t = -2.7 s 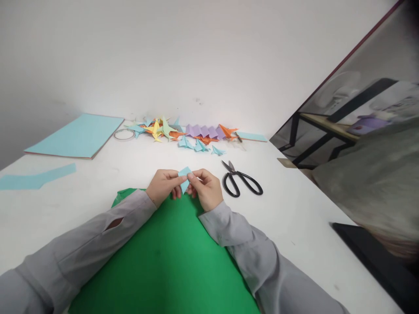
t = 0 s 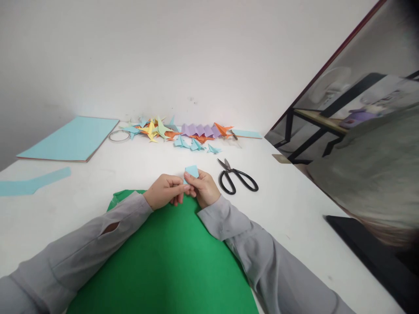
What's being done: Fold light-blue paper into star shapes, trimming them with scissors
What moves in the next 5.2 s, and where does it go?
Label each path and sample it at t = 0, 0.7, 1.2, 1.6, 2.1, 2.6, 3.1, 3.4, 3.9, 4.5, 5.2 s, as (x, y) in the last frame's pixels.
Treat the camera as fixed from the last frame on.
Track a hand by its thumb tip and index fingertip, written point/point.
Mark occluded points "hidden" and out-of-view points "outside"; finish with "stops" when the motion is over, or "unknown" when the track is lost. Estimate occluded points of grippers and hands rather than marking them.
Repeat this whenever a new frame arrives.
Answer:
small folded light-blue origami paper: (191, 174) (187, 172) (185, 174) (184, 175) (185, 175) (185, 184) (186, 190) (186, 186) (190, 180) (190, 170) (184, 176)
left hand: (192, 187)/(186, 198) (189, 182)/(184, 191) (187, 184)/(182, 190) (190, 183)/(184, 191) (192, 181)/(180, 193) (190, 180)/(184, 194) (190, 185)/(182, 199) (191, 182)/(181, 195) (191, 187)/(180, 196) (185, 177)/(182, 187) (182, 175)/(180, 175)
right hand: (183, 172)/(189, 183) (183, 173)/(188, 188) (188, 167)/(191, 187) (182, 173)/(185, 192) (189, 166)/(191, 189) (184, 172)/(187, 189) (182, 174)/(186, 186) (184, 171)/(187, 183) (189, 166)/(191, 178) (185, 170)/(187, 179) (180, 176)/(185, 182)

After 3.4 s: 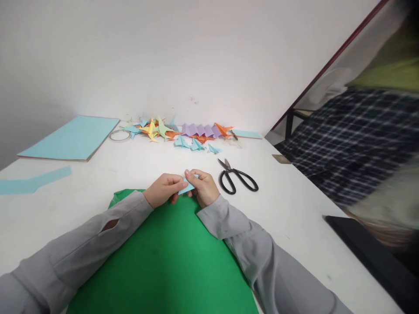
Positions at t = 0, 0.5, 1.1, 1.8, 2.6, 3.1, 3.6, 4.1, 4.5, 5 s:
small folded light-blue origami paper: (187, 186) (191, 180) (190, 170) (185, 176) (183, 179) (182, 183) (184, 184) (183, 185) (184, 182) (181, 184)
left hand: (191, 182)/(181, 195) (191, 186)/(180, 195) (186, 176)/(182, 186) (182, 174)/(180, 175) (181, 174)/(178, 172) (182, 172)/(180, 175) (187, 179)/(181, 177) (187, 177)/(180, 182) (185, 182)/(184, 173) (182, 172)/(180, 179)
right hand: (185, 171)/(187, 182) (189, 166)/(191, 177) (185, 170)/(187, 178) (181, 175)/(185, 182) (184, 175)/(186, 170) (186, 177)/(186, 176) (187, 170)/(188, 178) (184, 171)/(187, 180) (186, 168)/(192, 182) (183, 174)/(186, 180)

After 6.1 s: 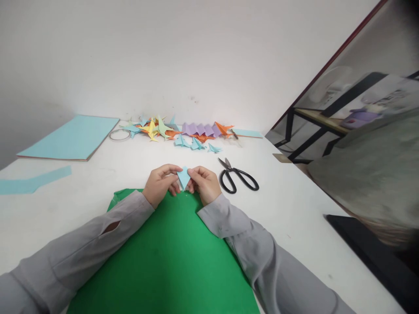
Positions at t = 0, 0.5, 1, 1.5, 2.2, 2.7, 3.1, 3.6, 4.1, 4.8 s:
small folded light-blue origami paper: (184, 178) (184, 180) (183, 179) (182, 178) (189, 175) (185, 178) (183, 181) (183, 180) (184, 178) (188, 189)
left hand: (180, 178)/(182, 172) (179, 178)/(182, 173) (180, 179)/(182, 173) (183, 174)/(178, 170) (187, 179)/(183, 172) (181, 179)/(185, 176) (184, 176)/(179, 165) (189, 179)/(183, 183) (186, 174)/(183, 179) (191, 182)/(185, 189)

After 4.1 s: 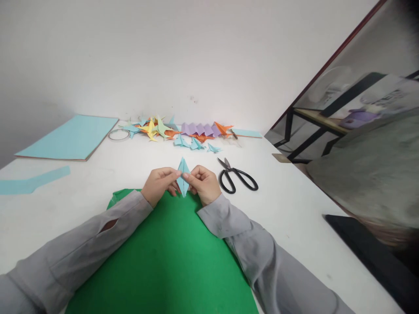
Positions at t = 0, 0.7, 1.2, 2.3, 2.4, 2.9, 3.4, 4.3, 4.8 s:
small folded light-blue origami paper: (183, 178) (187, 189) (184, 189) (187, 189) (188, 189) (183, 180) (181, 182) (175, 177) (175, 177)
left hand: (185, 174)/(182, 179) (190, 182)/(184, 189) (192, 190)/(169, 188) (192, 185)/(185, 194) (192, 186)/(184, 195) (186, 175)/(181, 187) (186, 176)/(182, 178) (179, 171)/(176, 171) (182, 173)/(180, 177)
right hand: (182, 173)/(192, 180) (183, 173)/(190, 182) (181, 175)/(186, 183) (187, 169)/(192, 179) (187, 169)/(192, 178) (182, 172)/(190, 184) (179, 176)/(192, 187) (186, 184)/(177, 181) (182, 178)/(178, 178)

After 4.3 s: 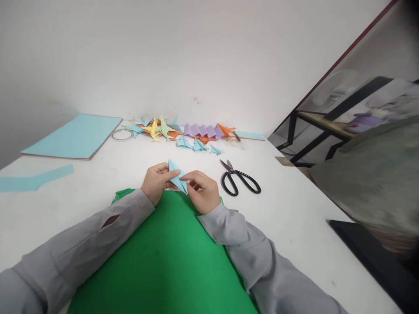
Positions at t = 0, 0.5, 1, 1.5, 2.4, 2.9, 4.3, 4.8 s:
left hand: (182, 172)/(178, 171) (185, 173)/(182, 178) (186, 175)/(183, 178) (188, 177)/(187, 179) (188, 179)/(184, 180) (185, 176)/(184, 180) (186, 177)/(185, 183) (188, 181)/(185, 185)
right hand: (188, 184)/(179, 181) (184, 179)/(181, 178) (184, 180)/(185, 180) (186, 173)/(193, 177) (186, 174)/(191, 182) (185, 173)/(190, 182) (184, 174)/(192, 183) (185, 175)/(192, 185)

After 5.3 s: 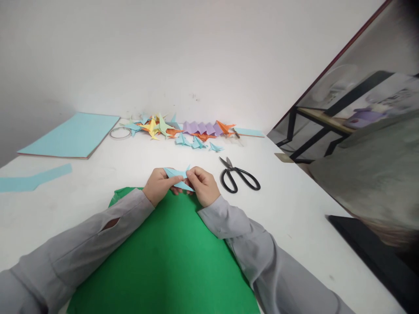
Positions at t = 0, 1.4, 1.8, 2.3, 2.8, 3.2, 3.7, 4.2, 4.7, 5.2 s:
small folded light-blue origami paper: (179, 179) (178, 179) (179, 179) (181, 176) (182, 178) (181, 178) (182, 182) (186, 181) (190, 172) (185, 173)
left hand: (186, 177)/(184, 182) (187, 178)/(183, 183) (187, 178)/(183, 182) (186, 175)/(184, 177) (189, 178)/(185, 182) (189, 177)/(185, 179) (191, 182)/(185, 185) (187, 174)/(184, 180) (182, 179)/(179, 165) (179, 181)/(185, 174)
right hand: (186, 171)/(188, 180) (183, 174)/(187, 181) (183, 174)/(188, 181) (186, 169)/(190, 178) (184, 172)/(189, 181) (183, 171)/(190, 182) (182, 175)/(187, 194) (181, 174)/(182, 192) (189, 165)/(191, 183) (189, 164)/(187, 181)

